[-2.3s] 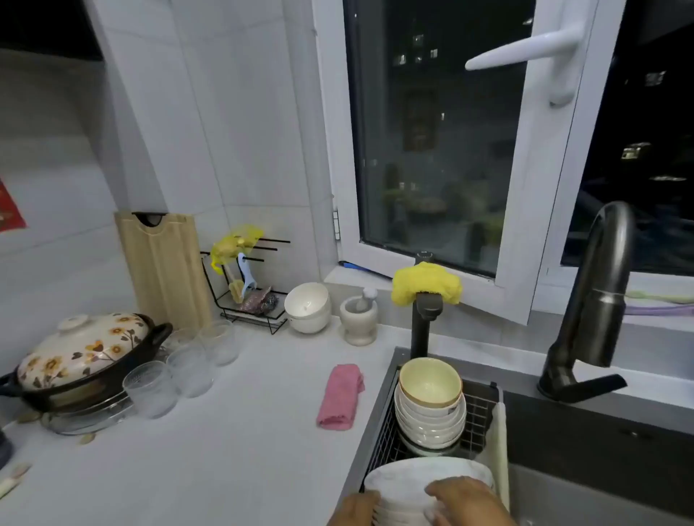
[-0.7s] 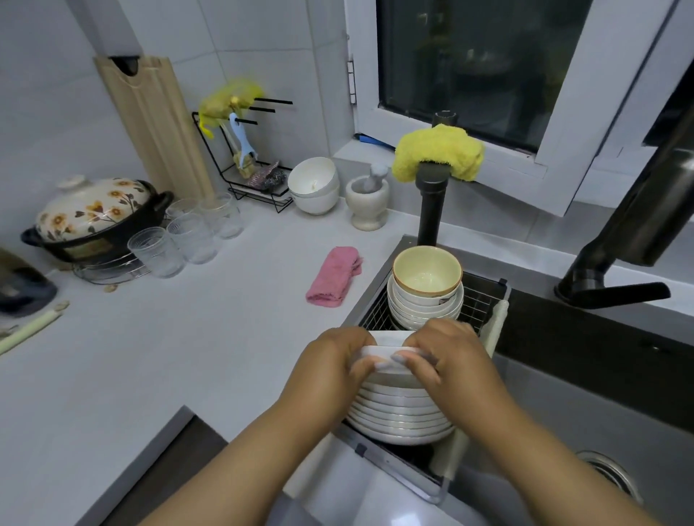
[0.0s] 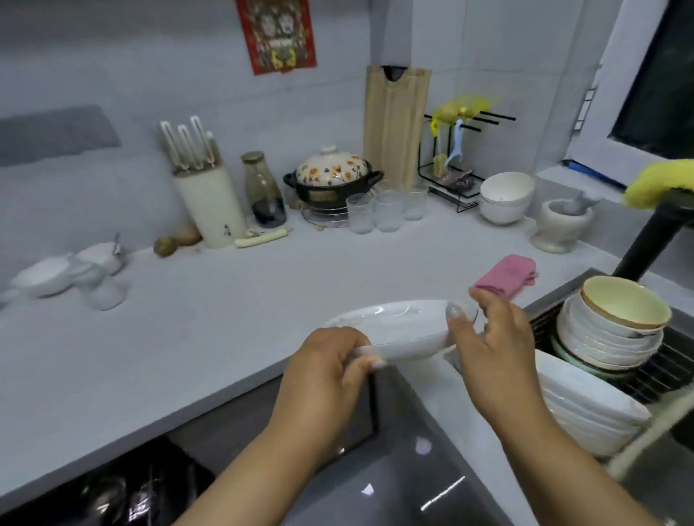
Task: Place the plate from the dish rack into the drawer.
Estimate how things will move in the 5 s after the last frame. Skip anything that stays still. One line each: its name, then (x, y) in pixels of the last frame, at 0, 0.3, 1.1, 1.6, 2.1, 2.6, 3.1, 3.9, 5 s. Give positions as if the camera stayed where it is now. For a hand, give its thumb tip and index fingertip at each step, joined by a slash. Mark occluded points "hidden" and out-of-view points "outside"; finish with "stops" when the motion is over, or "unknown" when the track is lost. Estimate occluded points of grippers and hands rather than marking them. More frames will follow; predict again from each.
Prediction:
white shallow plate: (403, 329) (181, 433) outside outside outside outside outside outside outside
left hand: (377, 354)/(372, 364) (135, 509)/(121, 519) outside outside outside outside outside outside outside
right hand: (453, 301)/(464, 286) (240, 403)/(228, 411) outside outside outside outside outside outside outside

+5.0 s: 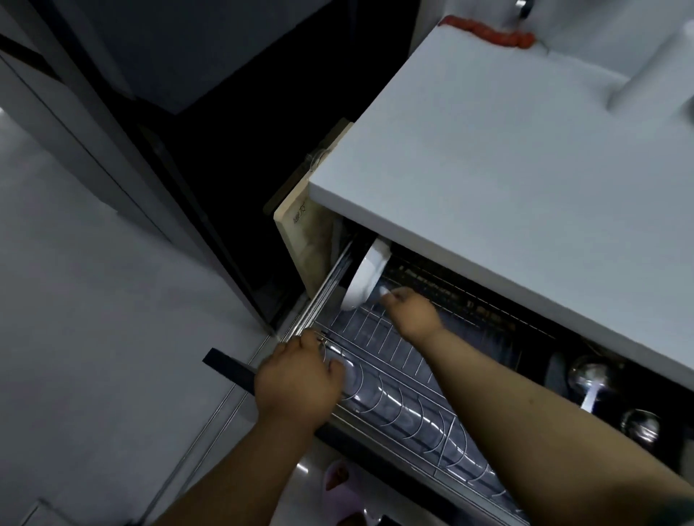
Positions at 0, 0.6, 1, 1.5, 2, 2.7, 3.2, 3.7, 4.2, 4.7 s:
white shallow plate: hidden hidden outside outside outside outside hidden outside outside (647, 471)
left hand: (333, 355)/(316, 343) (559, 402)/(546, 378) outside outside outside outside unknown
right hand: (381, 288)/(387, 306) outside outside unknown

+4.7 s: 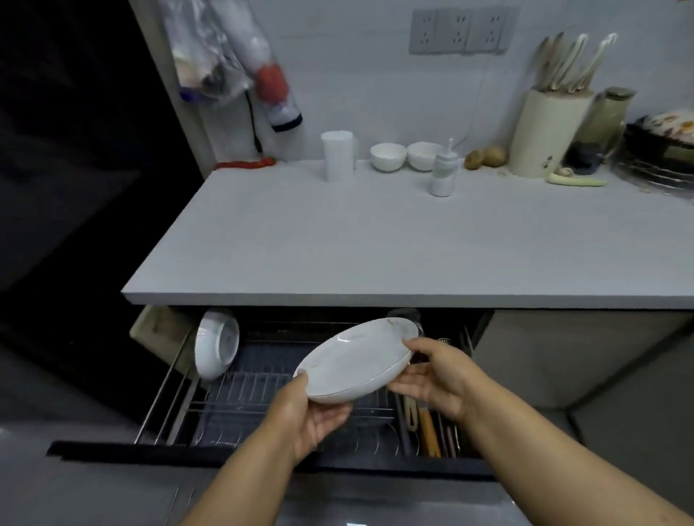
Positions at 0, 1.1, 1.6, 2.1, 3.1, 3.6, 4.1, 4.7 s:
white shallow plate: (356, 360) (247, 350) (239, 347) (237, 351) (239, 350) (235, 349) (232, 353) (224, 348)
left hand: (309, 370)/(328, 385) (175, 398)/(168, 371) (173, 398)/(169, 374) (180, 400)/(169, 376) (184, 404)/(178, 390) (179, 402)/(176, 384) (178, 415)/(175, 398) (179, 411)/(175, 393)
right hand: (399, 346)/(395, 350) (237, 333)/(254, 321) (222, 325)/(243, 321) (212, 321)/(227, 331) (224, 315)/(234, 321) (222, 315)/(231, 326) (213, 320)/(234, 328) (205, 333)/(231, 328)

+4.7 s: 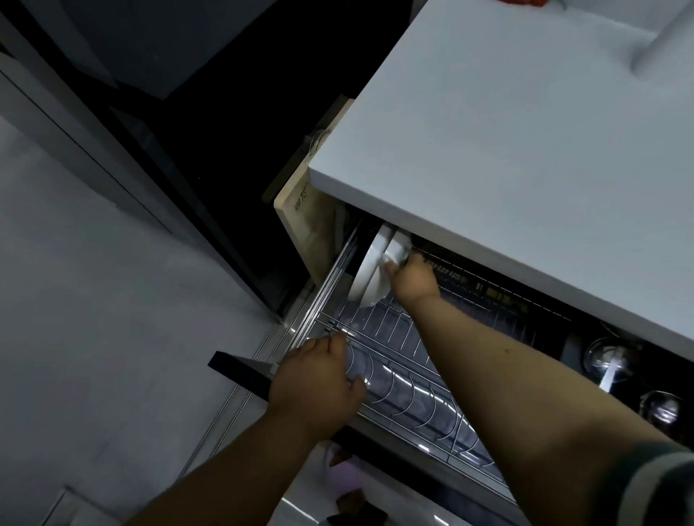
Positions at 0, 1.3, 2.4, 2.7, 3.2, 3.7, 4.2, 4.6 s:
left hand: (361, 371)/(347, 332) outside outside outside outside unknown
right hand: (383, 256)/(405, 256) outside unknown

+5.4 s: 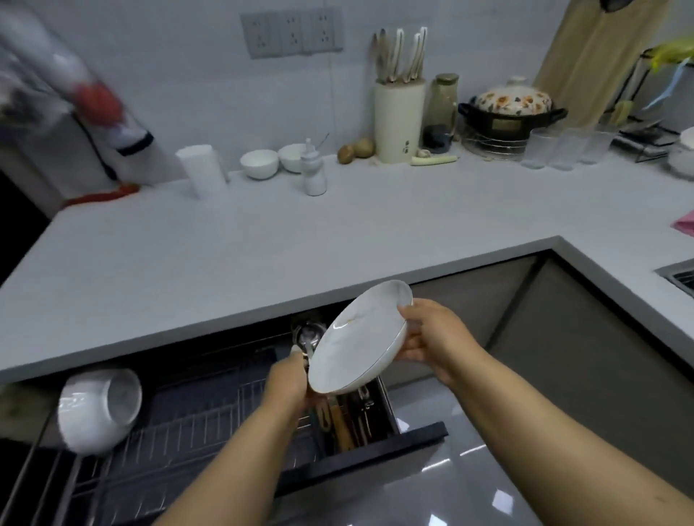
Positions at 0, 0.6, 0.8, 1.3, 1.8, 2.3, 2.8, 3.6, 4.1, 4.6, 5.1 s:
white shallow plate: (360, 337) (184, 417) (153, 421) (128, 410) (126, 403) stops
left hand: (297, 346)/(314, 367) (75, 454)/(79, 473) (49, 473)/(47, 472) (37, 481)/(20, 467) (38, 482)/(23, 468) (30, 491)/(25, 473) (38, 490)/(27, 478) (115, 426)/(116, 436) (311, 369)/(309, 366) (583, 374)/(557, 382) outside/(678, 350)
right hand: (399, 308)/(390, 307) (187, 387)/(197, 387) (149, 394)/(167, 391) (112, 391)/(143, 375) (104, 385)/(136, 371) (92, 383)/(122, 372) (89, 391)/(123, 376) (157, 386)/(176, 372) (383, 333)/(392, 320) outside outside

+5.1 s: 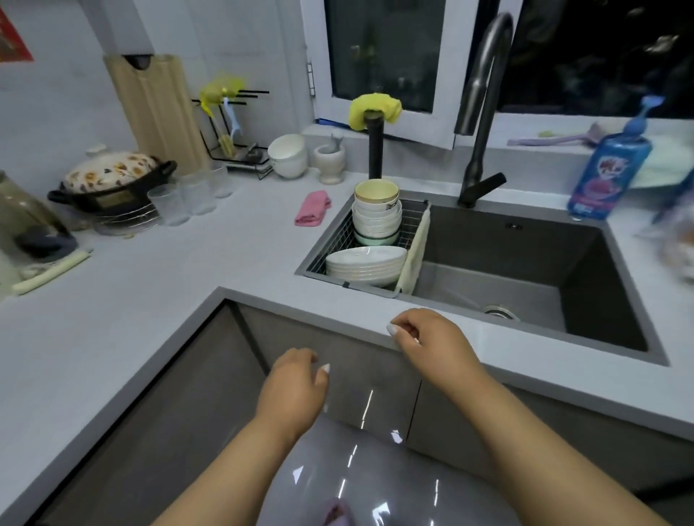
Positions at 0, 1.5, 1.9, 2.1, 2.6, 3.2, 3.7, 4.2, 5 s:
white shallow plate: (365, 256) (351, 242) (341, 241) (335, 258) (253, 358) outside outside outside outside
left hand: (325, 360)/(315, 352) (335, 275)/(323, 263) (316, 241)/(328, 246) (310, 274)/(317, 271) (186, 379)/(215, 370) outside unknown
right hand: (391, 325)/(390, 330) (354, 237)/(366, 248) (337, 236)/(353, 252) (341, 256)/(349, 269) (302, 312)/(303, 302) outside outside outside outside

